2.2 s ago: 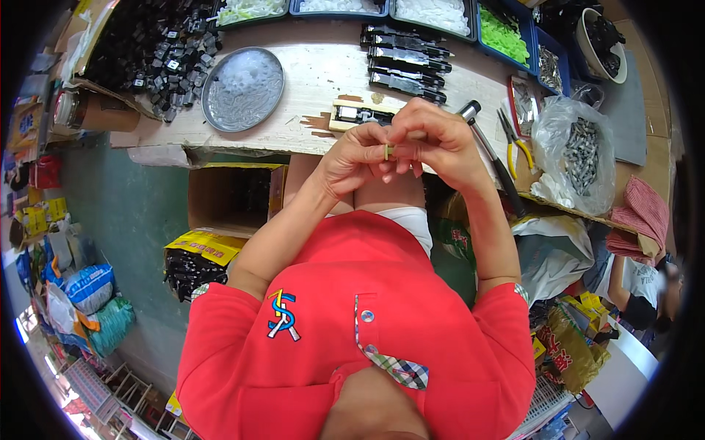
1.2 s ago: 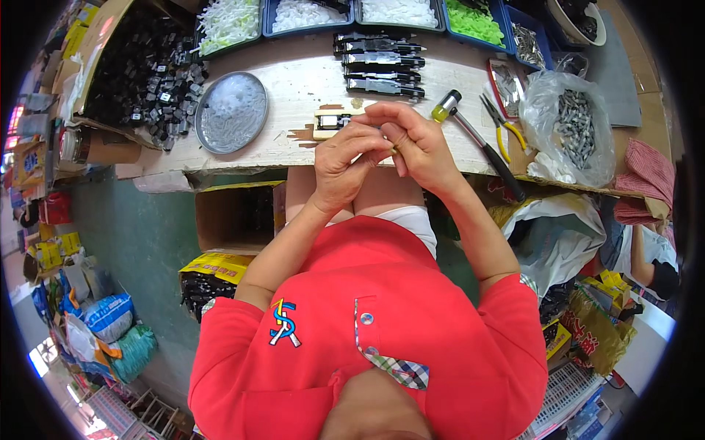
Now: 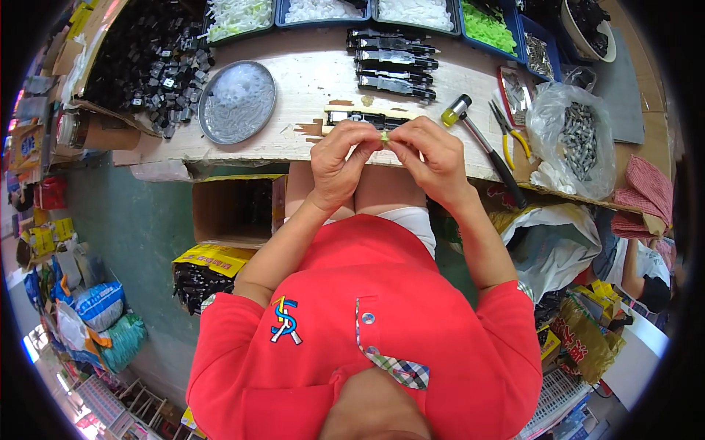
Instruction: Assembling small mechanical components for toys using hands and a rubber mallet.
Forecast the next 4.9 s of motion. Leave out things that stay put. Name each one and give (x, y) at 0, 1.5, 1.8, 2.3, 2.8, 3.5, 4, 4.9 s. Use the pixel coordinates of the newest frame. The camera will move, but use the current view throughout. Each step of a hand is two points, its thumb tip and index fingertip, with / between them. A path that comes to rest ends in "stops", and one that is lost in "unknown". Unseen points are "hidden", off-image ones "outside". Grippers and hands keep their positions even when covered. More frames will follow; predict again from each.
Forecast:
small green plastic gear: (384, 137) hidden hidden (370, 121) stops
left hand: (378, 143)/(378, 137) (370, 126)/(370, 116) (374, 133)/(375, 126) (246, 14)/(247, 4) outside outside outside (259, 77)/(256, 75)
right hand: (395, 146)/(394, 136) (527, 118)/(528, 114) (563, 147)/(566, 142) (562, 138)/(558, 144) (557, 142)/(558, 142) (563, 149)/(567, 149) (575, 140)/(577, 139) (502, 106)/(501, 93)

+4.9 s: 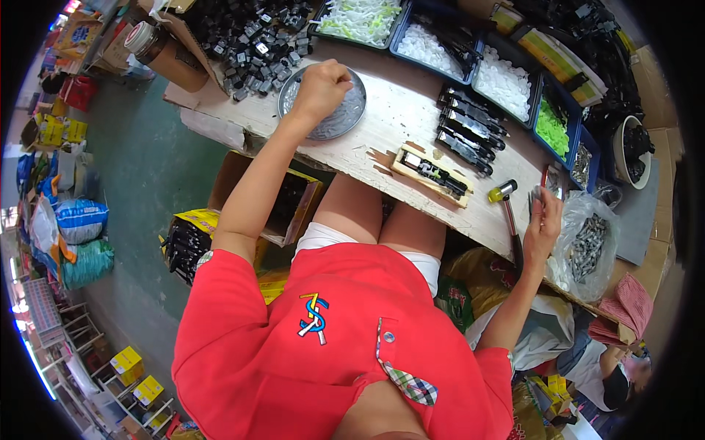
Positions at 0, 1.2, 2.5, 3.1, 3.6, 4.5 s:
small gray metal part: (536, 194) (432, 150) (458, 188) stops
left hand: (349, 87)/(347, 84) (407, 133)/(409, 131) (428, 179)/(434, 162) (428, 180)/(430, 170) (429, 178)/(427, 174) (430, 181)/(431, 170)
right hand: (540, 200)/(543, 189) (446, 170)/(445, 159) (470, 193)/(467, 190) (461, 192)/(461, 192) (459, 186)/(465, 194) (568, 105)/(572, 97)

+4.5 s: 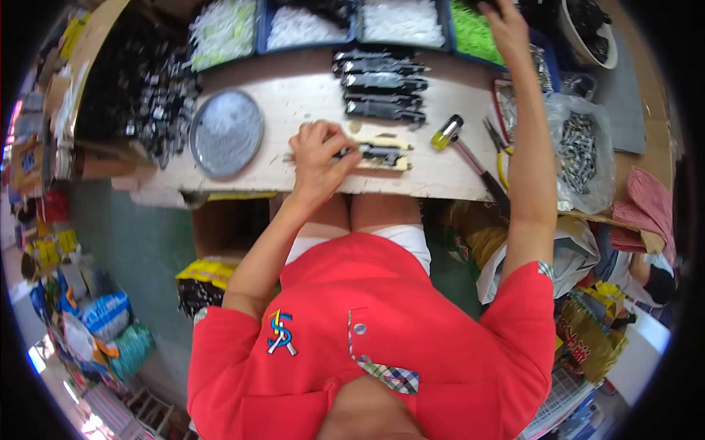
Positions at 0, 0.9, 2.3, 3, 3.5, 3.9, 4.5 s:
yellow and black mallet: (475, 164) (475, 164) (436, 178) (412, 177) (415, 145) (386, 148) (478, 165)
black plastic toy cover: (485, 5) (324, 153) (341, 158) (341, 158) (341, 158) (341, 158) (365, 142)
left hand: (354, 160)/(350, 149) (322, 163)/(315, 135) (321, 158)/(353, 148) (322, 157)/(339, 110) (325, 163)/(329, 124) (363, 194)/(368, 169) (340, 147)/(360, 134)
right hand: (476, 4)/outside (338, 160)/(331, 140) (410, 163)/(419, 161) (380, 156)/(388, 151) (378, 125)/(388, 126) (353, 139)/(361, 138) (469, 149)/(471, 135)

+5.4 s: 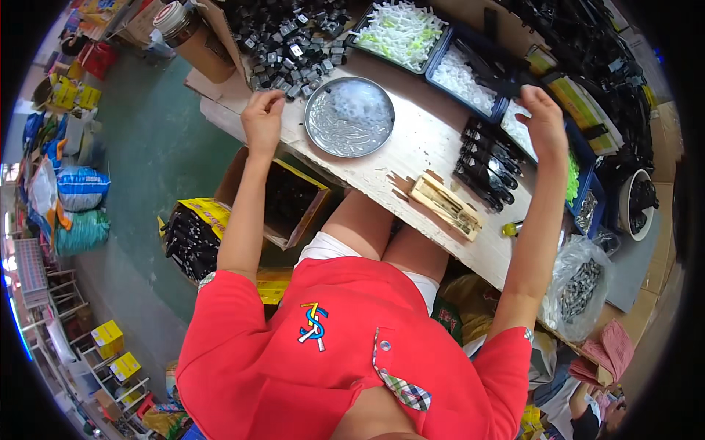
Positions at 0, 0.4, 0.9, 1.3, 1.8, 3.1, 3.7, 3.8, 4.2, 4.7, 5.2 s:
black toy chassis: (478, 187) (478, 187) (461, 201) (449, 204) (439, 198) (449, 207) stops
small white plastic gear: hidden hidden hidden hidden hidden hidden (459, 54) (463, 55) (471, 199) (462, 221) (454, 209)
left hand: (287, 99)/(287, 92) (295, 98)/(290, 86) (292, 101)/(284, 90) (282, 100)/(280, 90) (416, 185)/(424, 172) (452, 75)/(446, 63) (463, 60)/(460, 56) (466, 59)/(467, 54) (469, 201)/(472, 194) (462, 225)/(473, 204) (448, 212)/(457, 203)
right hand: (526, 94)/(522, 92) (527, 186)/(529, 196) (432, 210)/(441, 191) (417, 210)/(425, 186) (457, 203)/(450, 196) (555, 238)/(560, 232) (558, 238)/(558, 230) (559, 236)/(560, 230) (510, 216)/(514, 207) (476, 219)/(479, 208) (460, 217)/(465, 214)

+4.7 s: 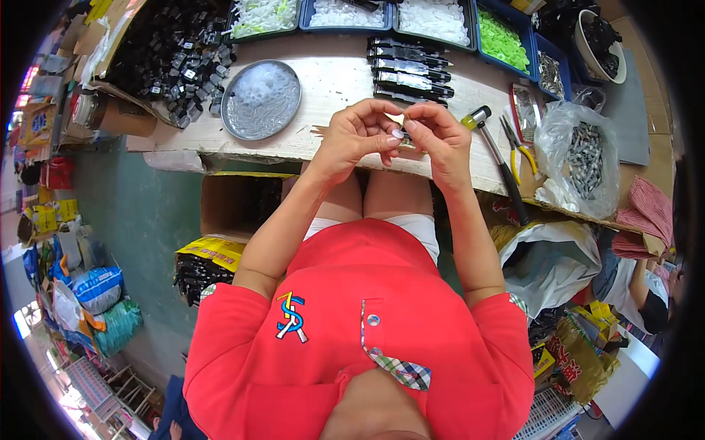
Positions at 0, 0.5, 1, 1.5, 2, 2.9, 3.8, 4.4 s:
small white plastic gear: (397, 134) (384, 127) hidden hidden hidden hidden hidden hidden
left hand: (398, 138)/(401, 113) (379, 133)/(385, 120) (362, 116)/(364, 110) (363, 115)/(366, 105) (421, 20)/(422, 20) (437, 22)/(437, 17) (387, 132)/(389, 124) (375, 126)/(378, 117)
right hand: (410, 125)/(408, 113) (395, 132)/(397, 126) (384, 127)/(383, 123) (384, 120)/(384, 117) (480, 124)/(481, 119) (483, 124)/(485, 120) (403, 113)/(399, 113) (393, 127)/(393, 122)

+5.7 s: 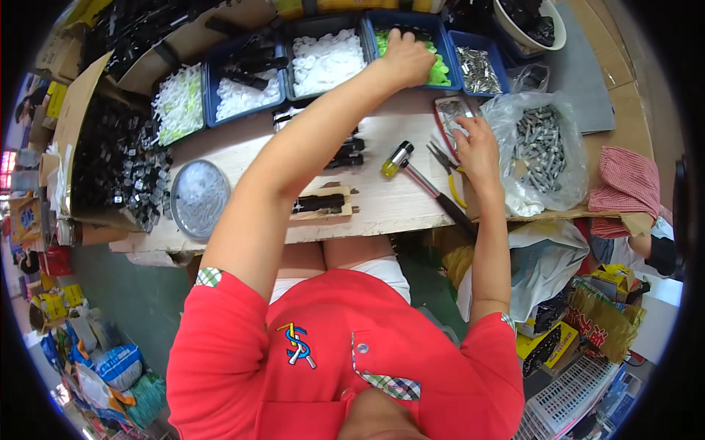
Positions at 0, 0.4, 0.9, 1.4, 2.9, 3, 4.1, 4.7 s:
small green plastic gear: hidden hidden (399, 46) (334, 148) (299, 201) (299, 201) hidden hidden
left hand: (420, 71)/(421, 65) (405, 61)/(412, 62) (400, 49)/(404, 43) (325, 149)/(329, 138) (295, 208)/(292, 199) (295, 207)/(292, 199) (304, 206)/(302, 203) (313, 202)/(311, 196)
right hand: (458, 132)/(459, 121) (459, 126)/(457, 125) (462, 125)/(457, 120) (412, 140)/(406, 137) (304, 194)/(297, 191) (303, 194)/(297, 190) (313, 204)/(313, 201) (527, 140)/(530, 135)

